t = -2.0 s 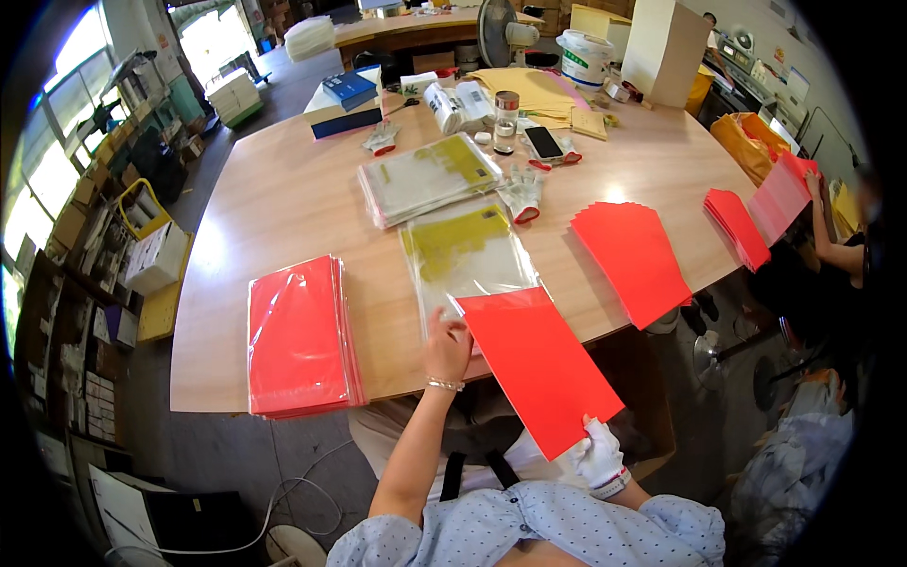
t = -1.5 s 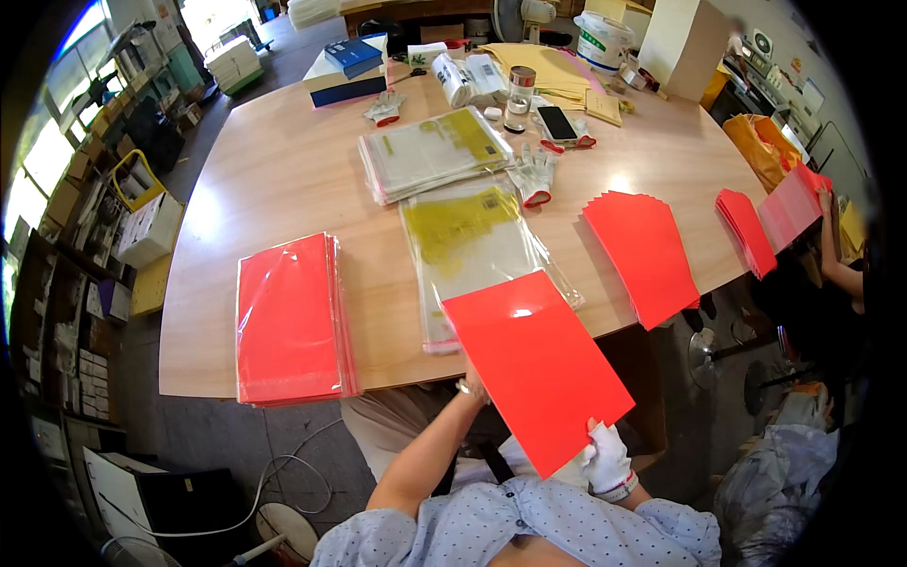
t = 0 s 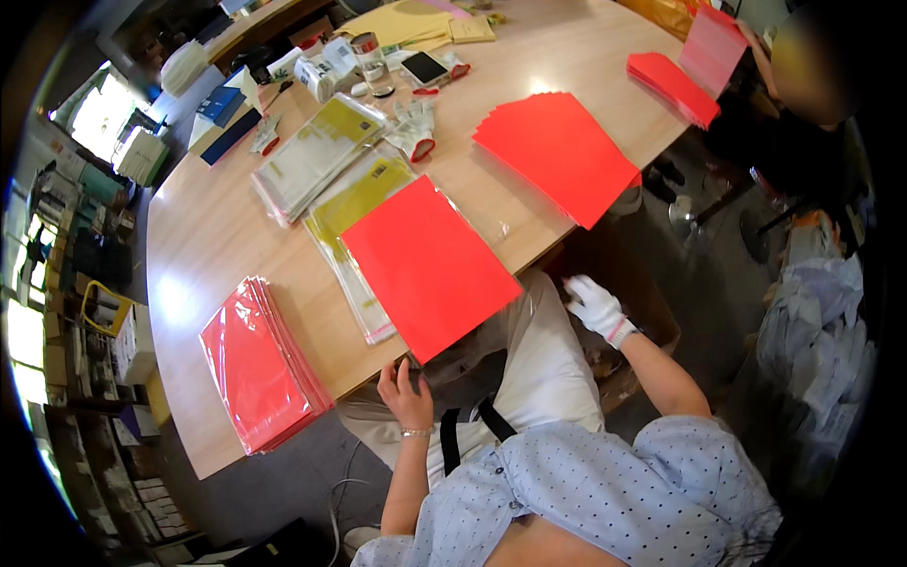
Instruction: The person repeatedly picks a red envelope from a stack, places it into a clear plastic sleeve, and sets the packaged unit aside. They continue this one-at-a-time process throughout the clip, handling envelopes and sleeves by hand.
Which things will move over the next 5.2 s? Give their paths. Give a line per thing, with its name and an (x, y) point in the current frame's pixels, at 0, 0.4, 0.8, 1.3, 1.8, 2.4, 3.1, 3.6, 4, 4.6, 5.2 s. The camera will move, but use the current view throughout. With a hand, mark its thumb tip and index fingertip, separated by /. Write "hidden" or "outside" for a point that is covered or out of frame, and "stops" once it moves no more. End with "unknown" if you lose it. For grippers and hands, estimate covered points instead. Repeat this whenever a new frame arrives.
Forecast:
red envelope: (428, 265) (430, 267) (429, 275) (242, 368) (251, 363) stops
clear plastic sleeve with yellow print: (414, 251) (422, 257) (429, 275) (242, 368) (251, 363) stops
red envelope: (567, 156) (567, 156) (567, 156) (567, 156) (567, 156) (574, 149) (566, 193) (512, 326) (511, 318) (494, 328) (480, 331)
left hand: (420, 371)/(412, 365) (420, 358)/(415, 364) (414, 364)/(411, 357) (240, 445)/(229, 436) (273, 389)/(255, 375) (468, 283)/(465, 269) (394, 302)/(391, 301) (392, 305)/(392, 296) (394, 314)/(399, 306) (495, 320)/(486, 304) (464, 333)/(465, 330)
right hand: (573, 303)/(567, 285) (522, 289)/(529, 289) (519, 296)/(514, 279) (300, 398)/(299, 391) (415, 348)/(408, 345) (594, 217)/(593, 206) (624, 220)/(619, 220) (600, 334)/(586, 321) (597, 339)/(587, 330) (574, 364)/(565, 364) (559, 366)/(550, 368)

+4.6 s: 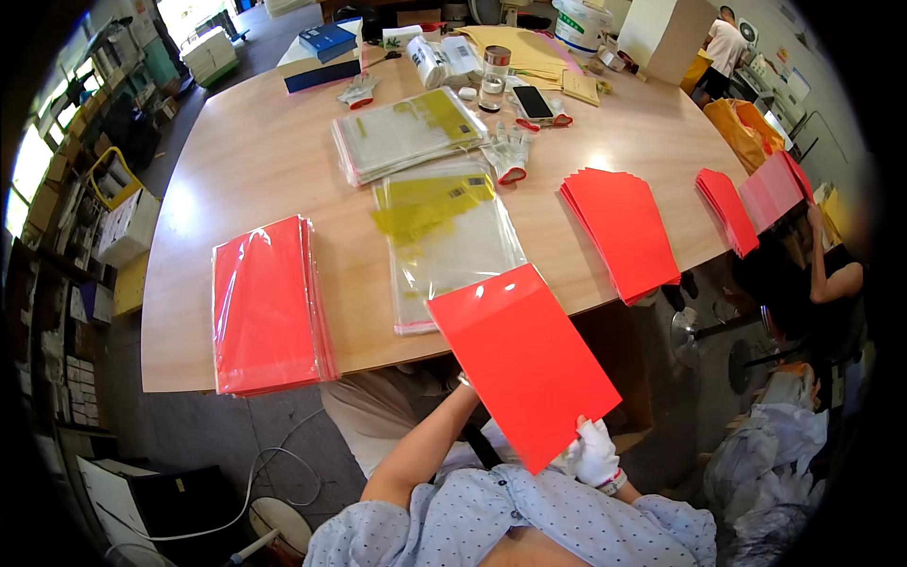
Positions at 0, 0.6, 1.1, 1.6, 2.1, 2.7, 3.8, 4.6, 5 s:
red envelope: (524, 361) (511, 359) (470, 276) (471, 279) (468, 284) (471, 286) (271, 297) (264, 305) (264, 305)
clear plastic sleeve with yellow print: (451, 244) (448, 246) (465, 263) (465, 268) (463, 271) (466, 276) (271, 297) (264, 305) (264, 305)
red envelope: (628, 231) (628, 231) (628, 231) (628, 231) (628, 231) (628, 231) (628, 231) (634, 236) (614, 264)
left hand: (508, 356)/(505, 338) (476, 357)/(476, 355) (499, 372)/(502, 370) (437, 372)/(454, 368) (425, 382)/(430, 376) (425, 363)/(417, 375) (257, 346)/(246, 317) (383, 322)/(369, 288) (431, 315)/(425, 283)
right hand: (583, 417)/(575, 414) (570, 415)/(562, 414) (532, 340)/(518, 338) (450, 383)/(453, 377) (615, 381)/(618, 378) (542, 334)/(550, 338) (321, 362)/(315, 353) (636, 301)/(641, 293) (657, 314)/(647, 315)

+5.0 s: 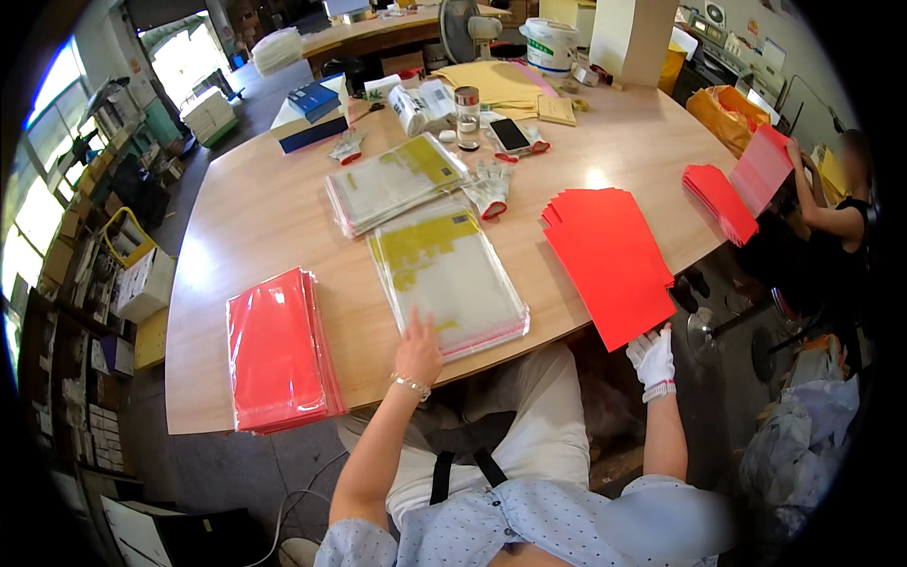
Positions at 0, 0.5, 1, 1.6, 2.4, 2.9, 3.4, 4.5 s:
red envelope: (609, 278) (548, 387) (539, 361) (522, 377) (473, 311) (484, 314) (475, 316) (271, 347)
clear plastic sleeve with yellow print: (448, 278) (443, 279) (434, 271) (445, 280) (464, 301) (477, 301) (475, 303) (271, 348)
left hand: (434, 348)/(425, 320) (447, 327)/(443, 320) (432, 317)/(426, 316) (507, 374)/(506, 363) (456, 400)/(468, 395) (447, 404)/(470, 409) (445, 414)/(442, 409) (238, 420)/(223, 403)
right hand: (658, 320)/(648, 323) (635, 396)/(626, 377) (605, 407)/(596, 399) (592, 421)/(584, 418) (480, 407)/(480, 401) (696, 351)/(696, 355) (553, 372)/(554, 368) (316, 401)/(319, 395)

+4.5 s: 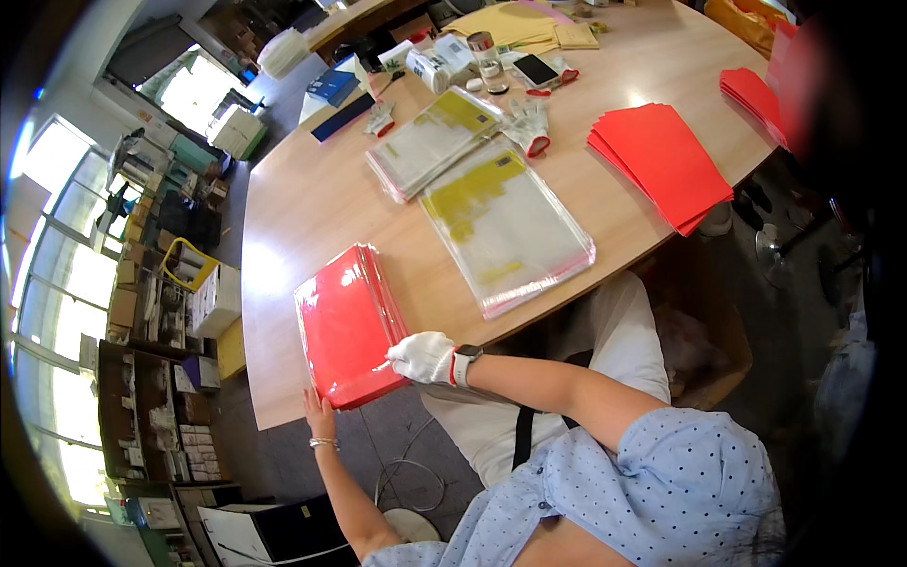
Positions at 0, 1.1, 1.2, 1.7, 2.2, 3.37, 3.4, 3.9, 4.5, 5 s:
red envelope: (666, 163) (680, 155) (676, 185) (682, 199) (599, 304) (583, 294) (582, 292) (576, 302) (539, 253) (531, 261)
clear plastic sleeve with yellow print: (506, 227) (506, 227) (506, 227) (506, 227) (504, 211) (497, 208) (495, 208) (506, 217) (525, 237) (520, 247)
left hand: (323, 400)/(307, 386) (512, 297)/(517, 273) (518, 296)/(521, 272) (509, 266)/(507, 265) (495, 268)/(488, 262) (508, 271)/(495, 264) (510, 270)/(497, 263) (572, 307)/(569, 299) (547, 344)/(546, 333) (514, 354)/(533, 351)
right hand: (396, 366)/(398, 360) (698, 223)/(702, 221) (692, 263)/(695, 254) (722, 242)/(718, 239) (674, 334)/(665, 323) (656, 333)/(649, 331) (656, 332)/(649, 330) (659, 345)/(653, 344) (594, 334)/(590, 335) (639, 274)/(640, 277)

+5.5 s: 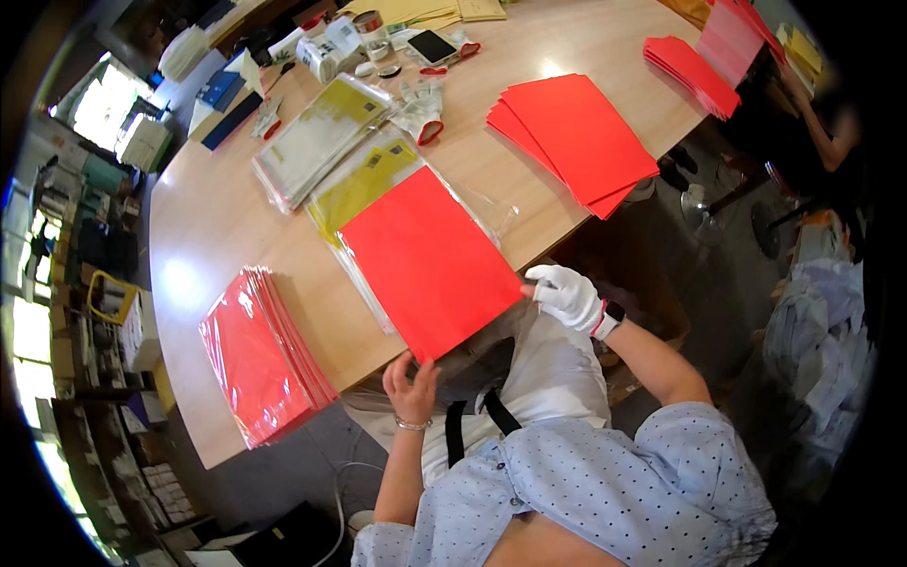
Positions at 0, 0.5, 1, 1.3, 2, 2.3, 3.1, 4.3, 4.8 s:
red envelope: (429, 261) (432, 266) (248, 338) (251, 352) stops
clear plastic sleeve with yellow print: (419, 248) (423, 256) (248, 338) (251, 353) stops
red envelope: (580, 137) (580, 137) (580, 137) (580, 137) (580, 129) (588, 162) (533, 329) (463, 271) (430, 253)
clear plastic sleeve with yellow print: hidden hidden (400, 227) (400, 227) (400, 227) (400, 227) (391, 224) (426, 238) (417, 243)
left hand: (432, 370)/(427, 364) (411, 353)/(420, 359) (250, 429)/(243, 418) (248, 412)/(221, 399) (266, 398)/(247, 384) (442, 296)/(442, 282) (404, 279)/(401, 275) (509, 335)/(511, 325) (446, 349)/(458, 338)
right hand: (539, 301)/(533, 285) (524, 282)/(530, 277) (339, 373)/(328, 363) (307, 390)/(310, 383) (591, 197)/(592, 184) (600, 234)/(606, 229) (628, 311)/(609, 294) (540, 319)/(530, 316) (472, 350)/(472, 346)

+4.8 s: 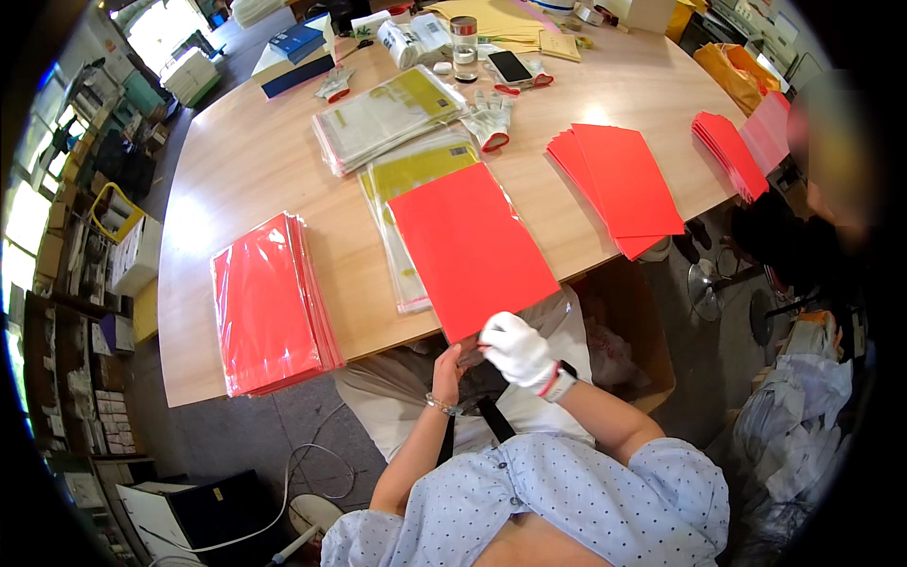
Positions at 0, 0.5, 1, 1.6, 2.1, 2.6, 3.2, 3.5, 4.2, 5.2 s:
red envelope: (472, 249) (477, 256) (477, 257) (467, 265) (261, 306) stops
clear plastic sleeve with yellow print: (463, 237) (468, 242) (469, 243) (466, 266) (261, 306) stops
red envelope: (628, 180) (628, 180) (628, 180) (628, 180) (628, 180) (628, 180) (637, 177) (631, 212) (537, 333) (518, 312)
left hand: (457, 346)/(469, 340) (446, 354)/(468, 357) (449, 358)/(444, 355) (425, 342)/(419, 335) (226, 384)/(217, 369) (226, 377)/(224, 366) (394, 322)/(395, 314) (438, 277)/(431, 278) (427, 265)/(417, 260) (445, 283)/(432, 273)
right hand: (489, 349)/(490, 345) (675, 318)/(676, 324) (561, 314)/(561, 311) (537, 318)/(534, 301) (307, 366)/(308, 352) (342, 333)/(339, 316) (627, 221)/(630, 219) (622, 288)/(629, 279) (628, 346)/(616, 327) (587, 364)/(577, 354)

